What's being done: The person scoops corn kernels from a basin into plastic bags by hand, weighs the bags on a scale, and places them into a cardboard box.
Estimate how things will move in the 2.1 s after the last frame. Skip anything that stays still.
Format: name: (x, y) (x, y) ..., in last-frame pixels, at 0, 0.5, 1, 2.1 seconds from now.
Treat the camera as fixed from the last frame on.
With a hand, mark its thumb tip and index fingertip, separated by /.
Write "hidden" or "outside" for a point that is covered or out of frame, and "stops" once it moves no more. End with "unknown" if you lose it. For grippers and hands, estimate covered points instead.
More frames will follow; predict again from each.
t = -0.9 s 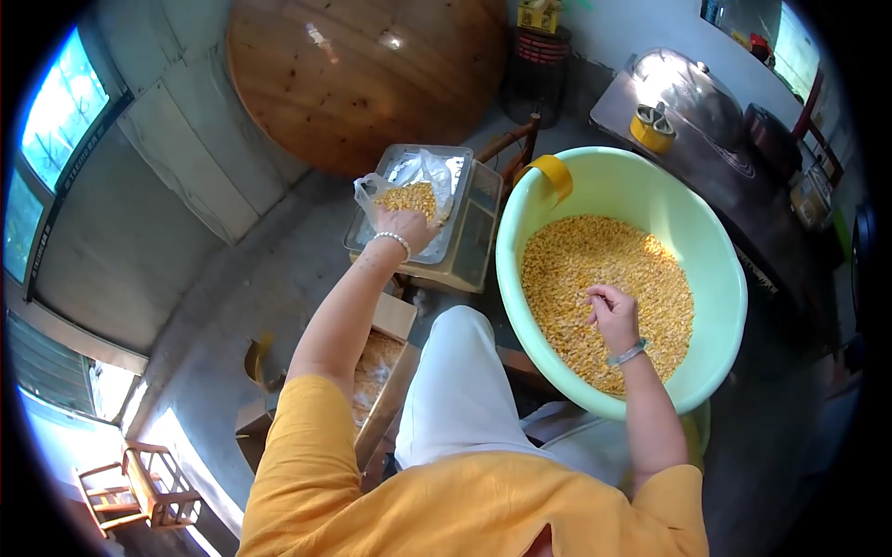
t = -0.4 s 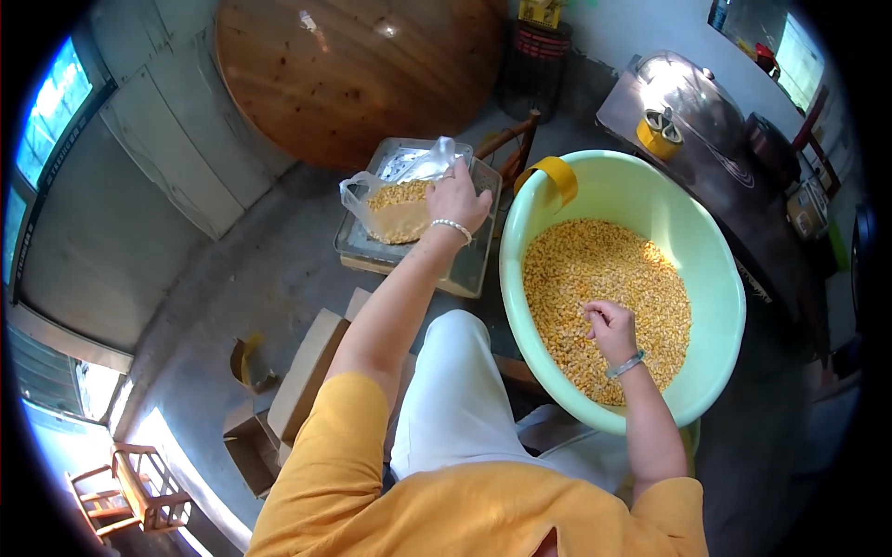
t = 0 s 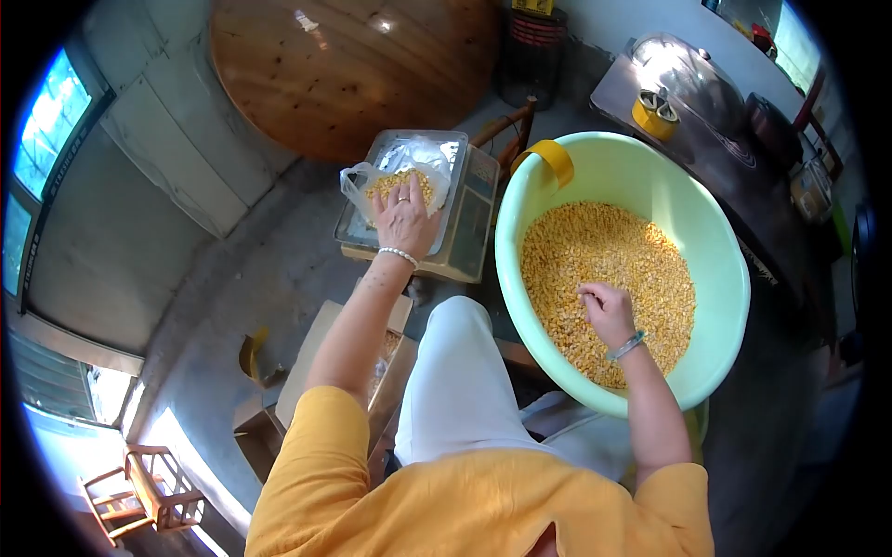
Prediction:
left hand: (436, 210)/(416, 174) (431, 214)/(410, 198) (454, 170)/(448, 168) (522, 403)/(517, 394)
right hand: (586, 295)/(581, 292) (585, 300)/(581, 299) (583, 304)/(578, 304) (571, 347)/(565, 342)

